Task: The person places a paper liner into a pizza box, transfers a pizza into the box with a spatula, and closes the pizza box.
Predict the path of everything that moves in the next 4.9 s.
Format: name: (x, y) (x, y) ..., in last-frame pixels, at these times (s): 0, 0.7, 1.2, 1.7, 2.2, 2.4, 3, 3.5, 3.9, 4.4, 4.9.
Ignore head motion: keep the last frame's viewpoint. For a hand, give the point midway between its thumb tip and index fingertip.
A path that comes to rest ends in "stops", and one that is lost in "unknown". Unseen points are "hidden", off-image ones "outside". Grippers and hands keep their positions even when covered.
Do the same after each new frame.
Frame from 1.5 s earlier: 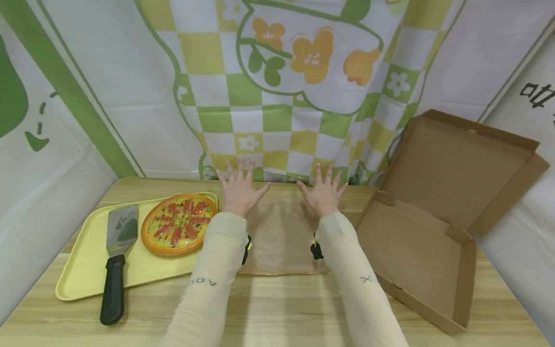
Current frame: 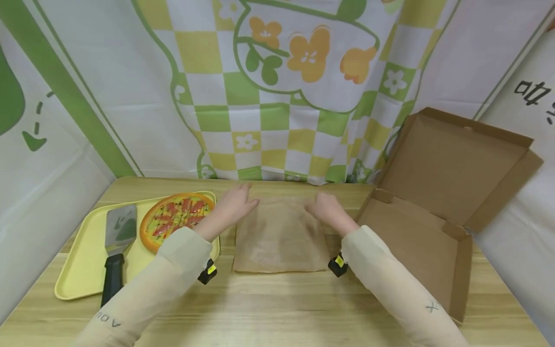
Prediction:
brown paper liner: (279, 234) (279, 234) (280, 234) (280, 233) (280, 233) (280, 232) (283, 225) (298, 217) (315, 211) (339, 208) (360, 209)
left hand: (248, 191) (236, 208) (234, 222) (231, 228) (231, 230) (235, 226) (235, 215) (246, 207) (262, 201) (284, 194) (301, 195)
right hand: (303, 208) (305, 223) (305, 227) (310, 230) (313, 229) (313, 228) (321, 221) (335, 212) (353, 211) (376, 212) (398, 215)

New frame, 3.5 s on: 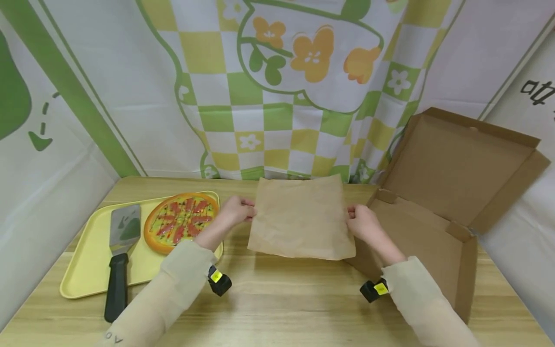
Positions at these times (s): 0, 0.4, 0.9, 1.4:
brown paper liner: (301, 217) (318, 212) (342, 209) (363, 209)
left hand: (249, 207) (265, 201) (287, 194) (304, 195)
right hand: (338, 213) (357, 212) (380, 212) (402, 216)

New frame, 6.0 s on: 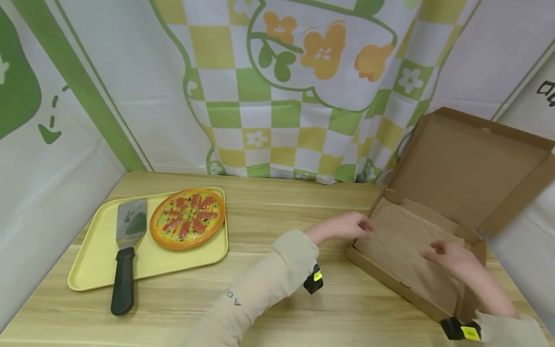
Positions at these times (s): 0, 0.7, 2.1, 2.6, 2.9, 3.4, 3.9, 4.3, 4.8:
left hand: (362, 232) (320, 221) (244, 218) (213, 222) (195, 225) (159, 230) (138, 239) (130, 242) (120, 248)
right hand: (415, 245) (380, 230) (309, 221) (285, 221) (271, 221) (248, 223) (231, 225) (223, 235) (218, 240)

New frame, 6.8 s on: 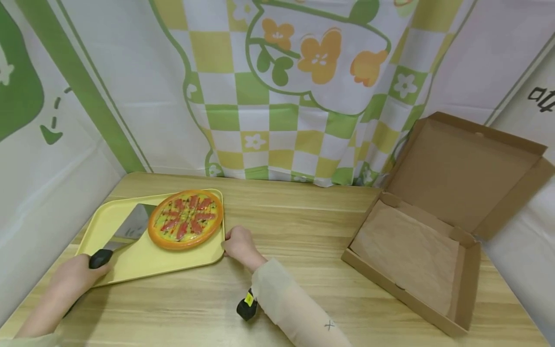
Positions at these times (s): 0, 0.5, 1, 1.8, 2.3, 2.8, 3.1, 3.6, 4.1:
metal spatula with black handle: (106, 253) (92, 258) (79, 266) (98, 264) (113, 261) (127, 254) (132, 250) (134, 249) (126, 246)
left hand: (99, 264) (87, 268) (73, 277) (90, 275) (106, 273) (119, 265) (125, 262) (125, 260) (119, 257)

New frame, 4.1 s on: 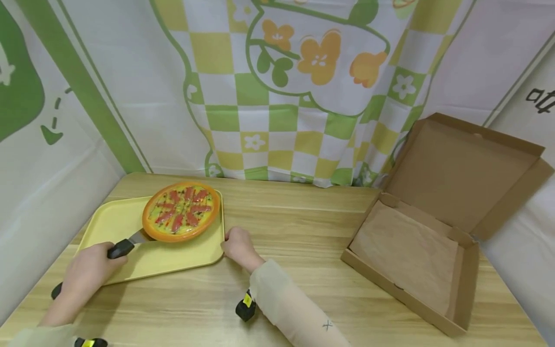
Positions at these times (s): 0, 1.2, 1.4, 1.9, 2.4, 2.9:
metal spatula with black handle: (127, 244) (145, 236) (152, 235) (170, 232) (192, 227) (219, 224)
toy pizza: (181, 211) (202, 207) (209, 207) (226, 208) (248, 208) (273, 211)
left hand: (119, 256) (135, 249) (142, 247) (158, 244) (179, 237) (203, 234)
right hand: (220, 244) (240, 233) (247, 232) (274, 230) (307, 226) (343, 230)

